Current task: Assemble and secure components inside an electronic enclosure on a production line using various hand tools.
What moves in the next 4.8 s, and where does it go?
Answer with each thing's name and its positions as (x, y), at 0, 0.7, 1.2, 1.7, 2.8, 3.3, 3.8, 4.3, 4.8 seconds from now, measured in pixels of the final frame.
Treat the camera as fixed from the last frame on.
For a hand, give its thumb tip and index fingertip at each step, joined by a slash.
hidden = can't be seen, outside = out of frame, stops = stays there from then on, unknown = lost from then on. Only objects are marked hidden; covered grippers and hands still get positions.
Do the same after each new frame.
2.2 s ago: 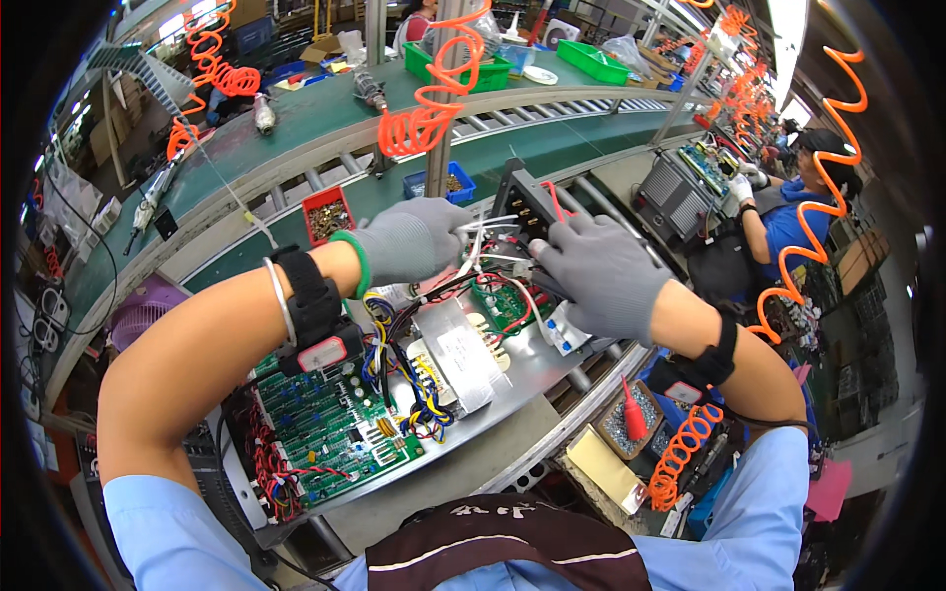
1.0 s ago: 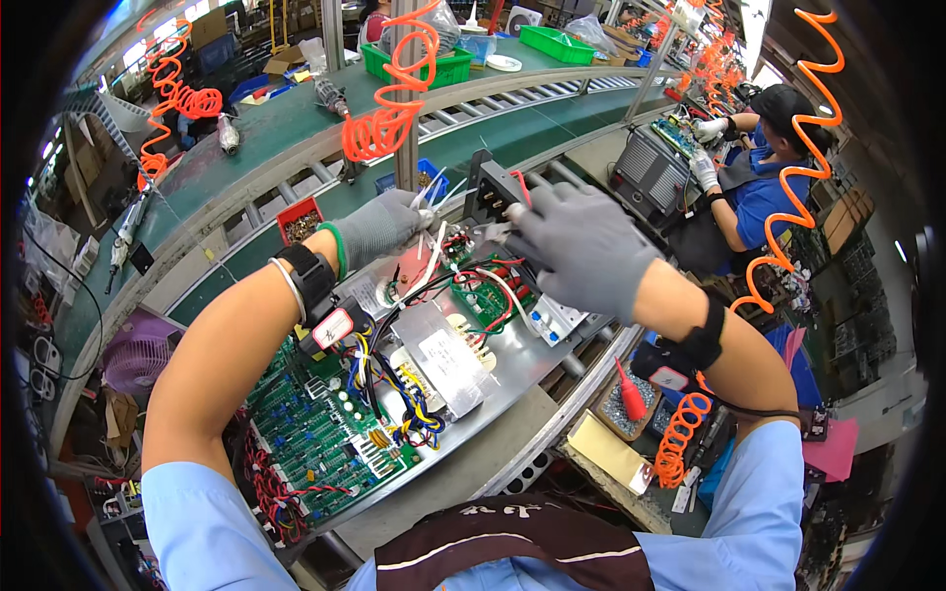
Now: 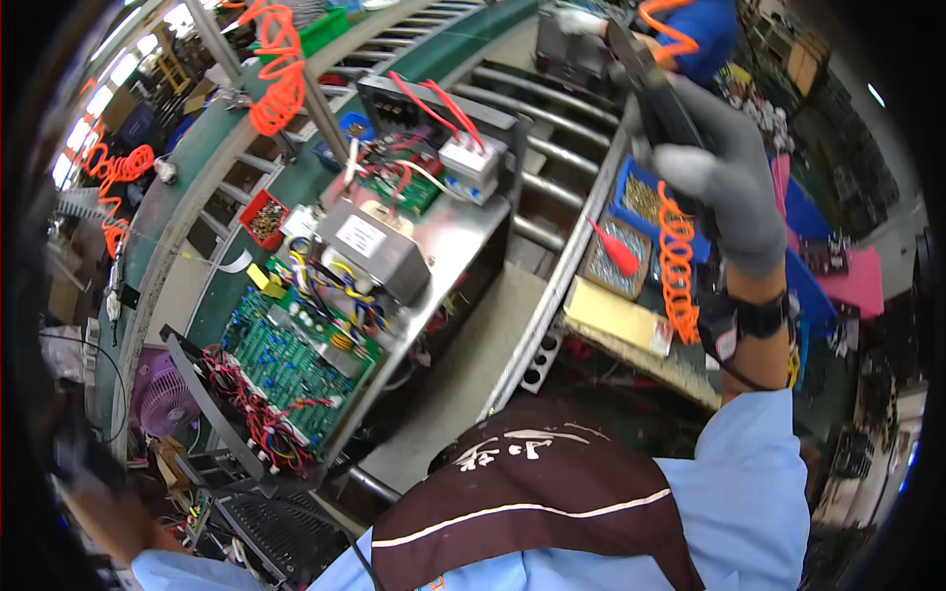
yellow caulking gun with sealant tube: hidden (786, 319) (786, 319) (786, 319) (786, 319) (814, 283) (679, 179) (410, 266) (414, 273)
black-handled cutting pliers: (658, 103) (632, 370) (687, 385) (687, 367) hidden hidden hidden hidden hidden
bunch of white cable tie ends: (435, 181) (528, 251) (520, 218) hidden hidden hidden hidden hidden hidden
left hand: (173, 119)/(192, 114) (530, 229)/(537, 244) (521, 206)/(531, 215) (455, 366)/(447, 353) (518, 354)/(515, 351) (178, 463)/(164, 444) (207, 366)/(213, 347) (211, 379)/(210, 359) (194, 365)/(186, 343)
right hand: (663, 163)/(628, 107) (636, 390)/(639, 362) (686, 403)/(691, 373) (687, 378)/(694, 356) (726, 253)/(731, 251) (780, 278)/(790, 269) (773, 330)/(757, 298) (552, 284)/(534, 296) (542, 294)/(531, 296)

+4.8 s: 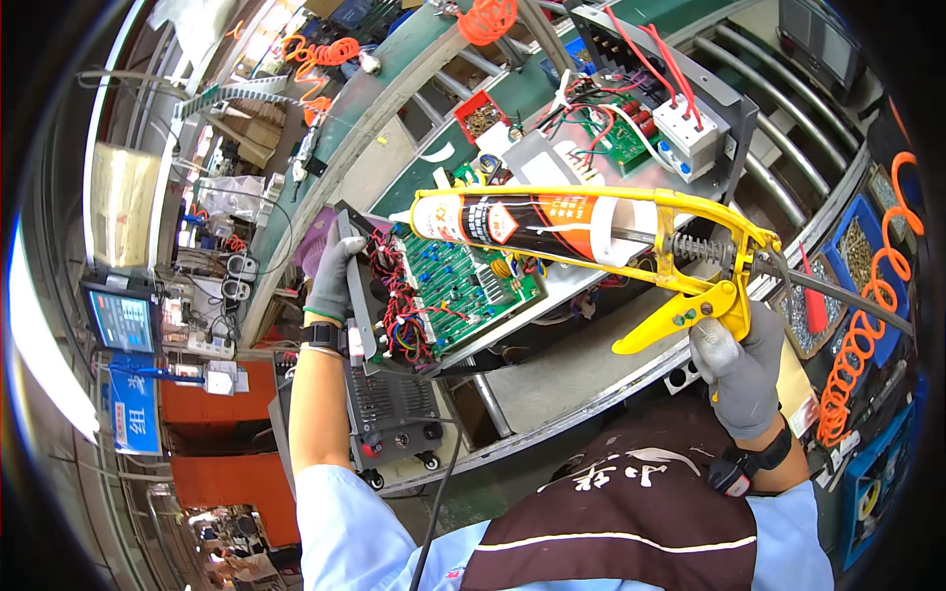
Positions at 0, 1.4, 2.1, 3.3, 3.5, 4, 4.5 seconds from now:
yellow caulking gun with sealant tube: (591, 232) (502, 235) (494, 255) (515, 236) (527, 232) (529, 226) (527, 250)
left hand: (359, 244)/(359, 222) (416, 327)/(435, 291) (408, 238)/(437, 212) (406, 238)/(436, 202) (416, 239)/(444, 201) (419, 239)/(444, 201) (421, 246)/(448, 219)
right hand: (701, 321)/(693, 314) (553, 311)/(546, 301) (494, 359)/(495, 329) (537, 317)/(573, 339) (556, 309)/(589, 329) (563, 297)/(596, 317) (554, 343)/(559, 347)

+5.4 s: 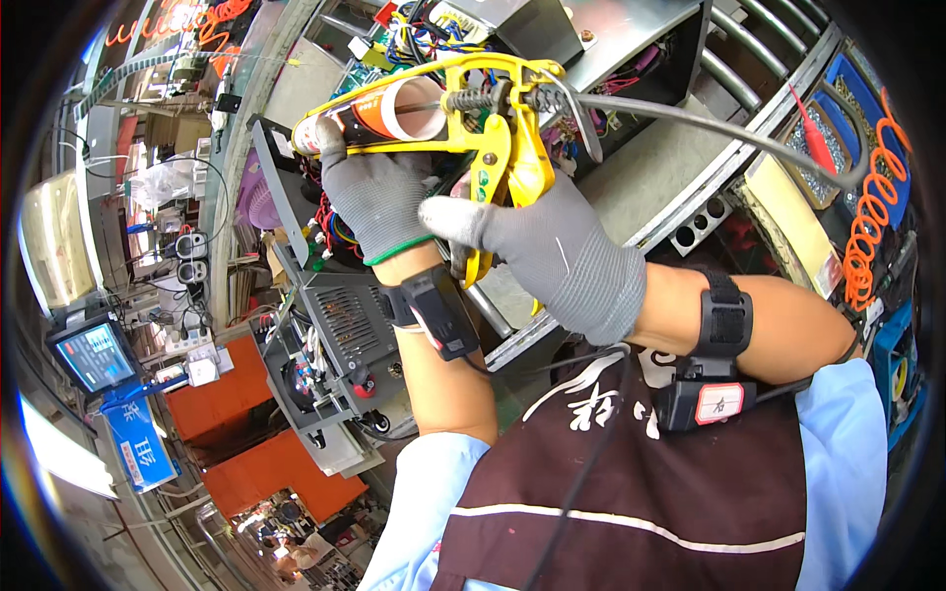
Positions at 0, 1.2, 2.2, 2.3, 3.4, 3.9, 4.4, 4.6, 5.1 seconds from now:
yellow caulking gun with sealant tube: (436, 111) (472, 75) (478, 45) (470, 38) (419, 35) (448, 44) (495, 60) (502, 60) (471, 66)
left hand: (313, 126)/(367, 91) (341, 105)/(379, 74) (337, 111)/(369, 73) (337, 107)/(367, 70) (314, 124)/(361, 58) (264, 282)/(283, 237) (291, 185)/(334, 150) (267, 239)/(300, 205) (328, 212)/(300, 189)
right hand: (429, 210)/(450, 214) (511, 147)/(500, 183) (532, 108)/(557, 144) (535, 96)/(566, 134) (512, 83)/(537, 105) (627, 45)/(649, 90) (673, 115)/(654, 114) (675, 139)/(653, 139) (562, 155)/(555, 152)

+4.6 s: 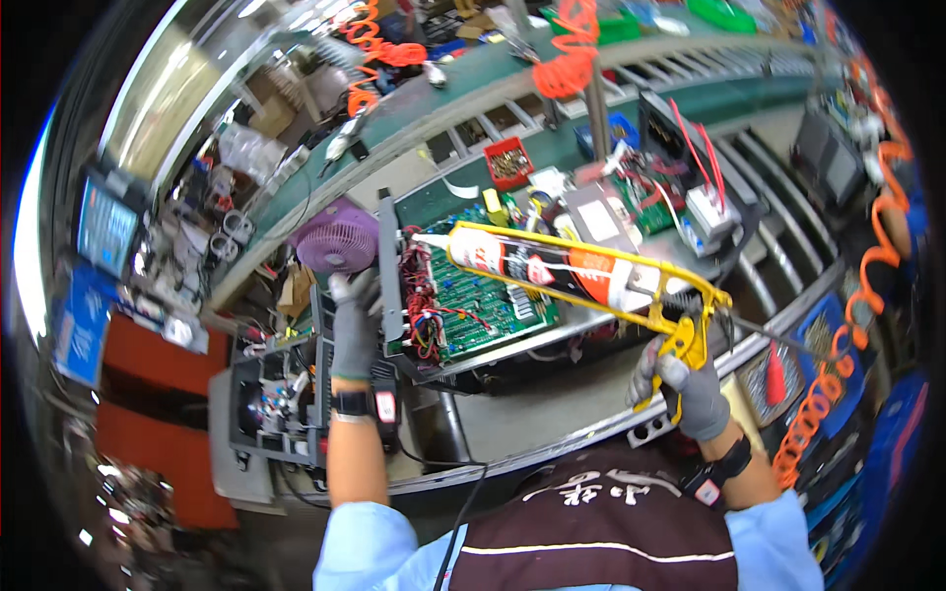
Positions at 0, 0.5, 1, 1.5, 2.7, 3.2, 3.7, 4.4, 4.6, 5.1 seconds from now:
yellow caulking gun with sealant tube: (591, 276) (592, 262) (589, 256) (594, 265) (625, 291) (610, 293) (583, 293) (674, 389) (711, 447) (793, 541)
left hand: (345, 281)/(376, 271) (450, 313)/(432, 282) (426, 219)/(457, 208) (428, 227)/(451, 213) (447, 258)/(465, 242) (445, 263)/(464, 246) (452, 266)/(467, 248) (652, 341)/(644, 300) (705, 390)/(710, 356) (791, 543)/(819, 512)
right hand: (663, 362)/(651, 357) (597, 350)/(591, 345) (569, 348)/(565, 336) (565, 360)/(571, 346) (603, 376)/(604, 363) (601, 379)/(603, 372) (603, 370)/(604, 371) (735, 509)/(687, 473) (717, 540)/(695, 521) outside

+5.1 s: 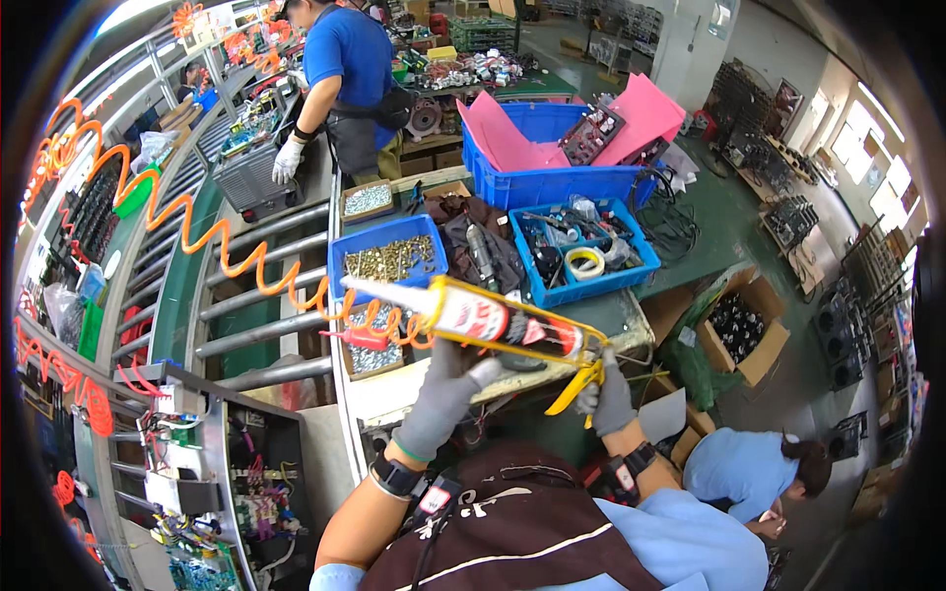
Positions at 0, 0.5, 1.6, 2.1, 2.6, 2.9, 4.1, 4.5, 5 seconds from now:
yellow caulking gun with sealant tube: (525, 332) (597, 246) (585, 245) (594, 236) (594, 236) (594, 236) (594, 236) (594, 236) hidden
red glue squeeze bottle: (364, 338) (364, 338) (364, 338) (364, 338) (364, 338) (364, 338) (338, 362) (338, 387) (302, 436)
left hand: (489, 367)/(473, 320) (303, 465)/(306, 451) (310, 485)/(313, 473) (298, 556)/(285, 549) outside outside (194, 589)/(175, 573) outside/(175, 588) outside/(170, 586)
right hand: (613, 348)/(590, 370) (665, 266)/(656, 282) (650, 260)/(642, 274) (575, 281)/(578, 280) (564, 292)/(558, 288) (454, 383)/(454, 372) (317, 359)/(334, 336) (323, 380)/(338, 377) (298, 428)/(303, 422)

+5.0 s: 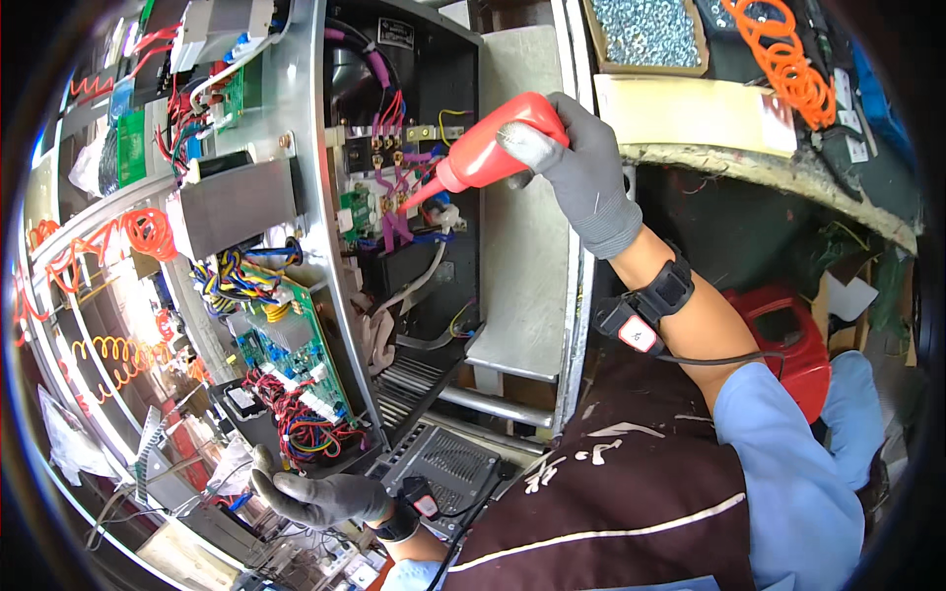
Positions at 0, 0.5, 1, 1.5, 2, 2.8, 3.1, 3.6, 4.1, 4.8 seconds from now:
red glue squeeze bottle: (495, 148) (442, 172) (439, 179) (442, 170) (521, 202) (460, 296) (448, 312) (450, 319) (519, 290) (501, 291)
left hand: (275, 485)/(253, 467) (266, 485)/(246, 471) (271, 483)/(249, 469) (273, 481)/(252, 467) (270, 477)/(249, 464) (259, 470)/(244, 458) (250, 459)/(236, 459) stops
right hand: (507, 133)/(511, 122) (445, 180)/(472, 175) (438, 193)/(468, 185) (444, 183)/(467, 163) (553, 194)/(533, 183) (450, 329)/(468, 303) (460, 331)/(458, 327) (468, 340)/(461, 340) (533, 289)/(535, 278) (494, 300)/(513, 290)

